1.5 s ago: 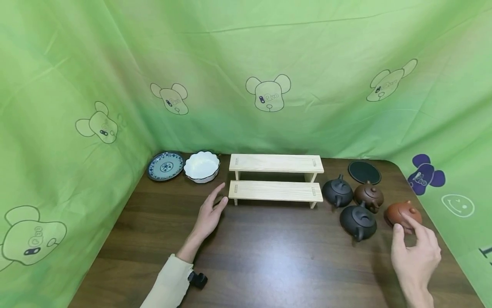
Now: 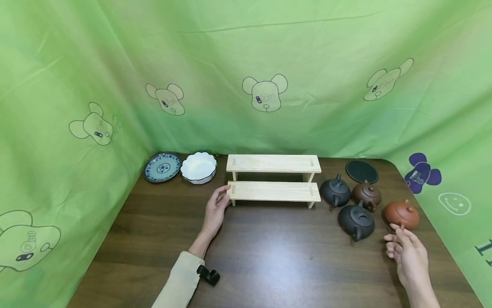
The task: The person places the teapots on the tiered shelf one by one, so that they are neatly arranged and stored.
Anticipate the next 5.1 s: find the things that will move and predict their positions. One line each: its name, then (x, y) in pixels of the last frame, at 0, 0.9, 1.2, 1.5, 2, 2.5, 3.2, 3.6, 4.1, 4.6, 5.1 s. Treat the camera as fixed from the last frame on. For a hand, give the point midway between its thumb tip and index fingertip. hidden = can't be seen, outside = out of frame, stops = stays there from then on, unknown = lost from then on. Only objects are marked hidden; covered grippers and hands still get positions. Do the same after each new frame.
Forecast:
red clay teapot: (401, 214) (401, 216) (402, 216) (402, 217) (408, 215) (412, 213) (408, 203) (390, 193) (362, 183) (334, 181) (312, 181)
right hand: (402, 229) (402, 229) (404, 230) (404, 230) (408, 227) (413, 225) (407, 219) (392, 210) (366, 203) (339, 200) (315, 200)

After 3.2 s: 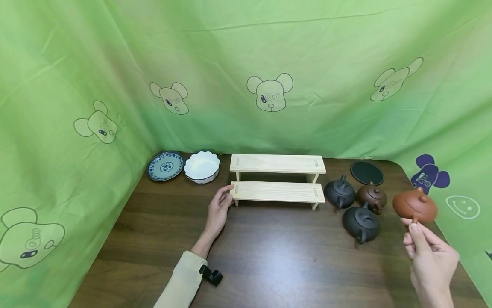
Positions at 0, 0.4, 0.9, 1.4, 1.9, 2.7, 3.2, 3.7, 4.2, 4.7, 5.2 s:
red clay teapot: (415, 206) (397, 196) (368, 185) (339, 182) (316, 182) (287, 173) (270, 167) (257, 162) (253, 158) (251, 155) (250, 155)
right hand: (414, 222) (399, 213) (372, 205) (344, 202) (320, 202) (290, 192) (271, 183) (259, 177) (253, 172) (250, 168) (250, 167)

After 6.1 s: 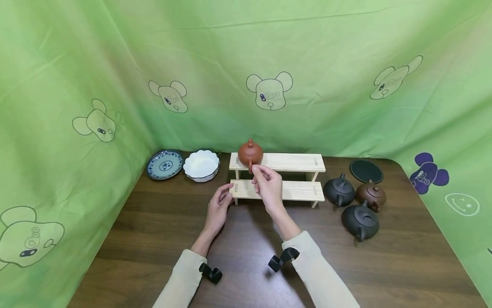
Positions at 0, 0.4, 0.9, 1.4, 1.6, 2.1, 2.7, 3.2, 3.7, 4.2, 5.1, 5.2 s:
right hand: (255, 168) (261, 170) (277, 176) (290, 192) (294, 200) (314, 216) (352, 227) (366, 243) (369, 246) (364, 244) (360, 237) (359, 237)

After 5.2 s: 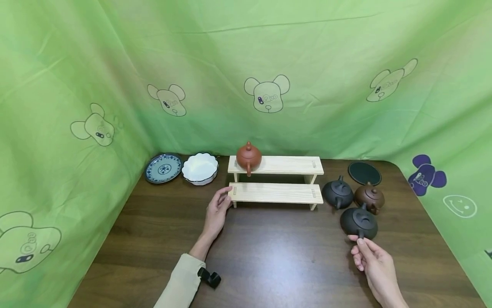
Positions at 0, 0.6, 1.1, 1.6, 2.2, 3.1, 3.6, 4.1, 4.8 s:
large black teapot: (358, 222) (359, 223) (360, 223) (363, 221) (361, 209) (343, 188) (332, 179) (322, 173) (313, 166)
right hand: (358, 239) (359, 241) (361, 241) (363, 240) (362, 232) (349, 209) (337, 199) (329, 192) (318, 181)

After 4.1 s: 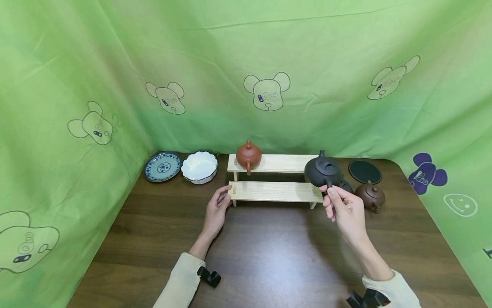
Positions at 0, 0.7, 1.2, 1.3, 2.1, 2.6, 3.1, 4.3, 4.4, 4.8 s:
large black teapot: (323, 172) (313, 165) (308, 160) stops
right hand: (330, 191) (319, 180) (313, 175) (312, 175) (311, 171) (313, 171) (323, 173) (340, 190) (341, 192) (346, 198)

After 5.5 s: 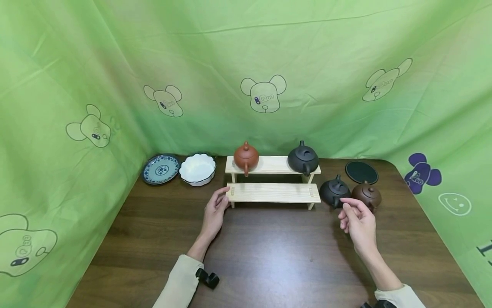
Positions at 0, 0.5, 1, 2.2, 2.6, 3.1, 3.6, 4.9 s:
small black teapot: (335, 192) (335, 192) (335, 192) (336, 192) (335, 193) (333, 192) (340, 187) (325, 202)
right hand: (347, 204) (345, 208) (339, 208) (338, 204) (339, 205) (340, 205) (346, 202) (332, 223)

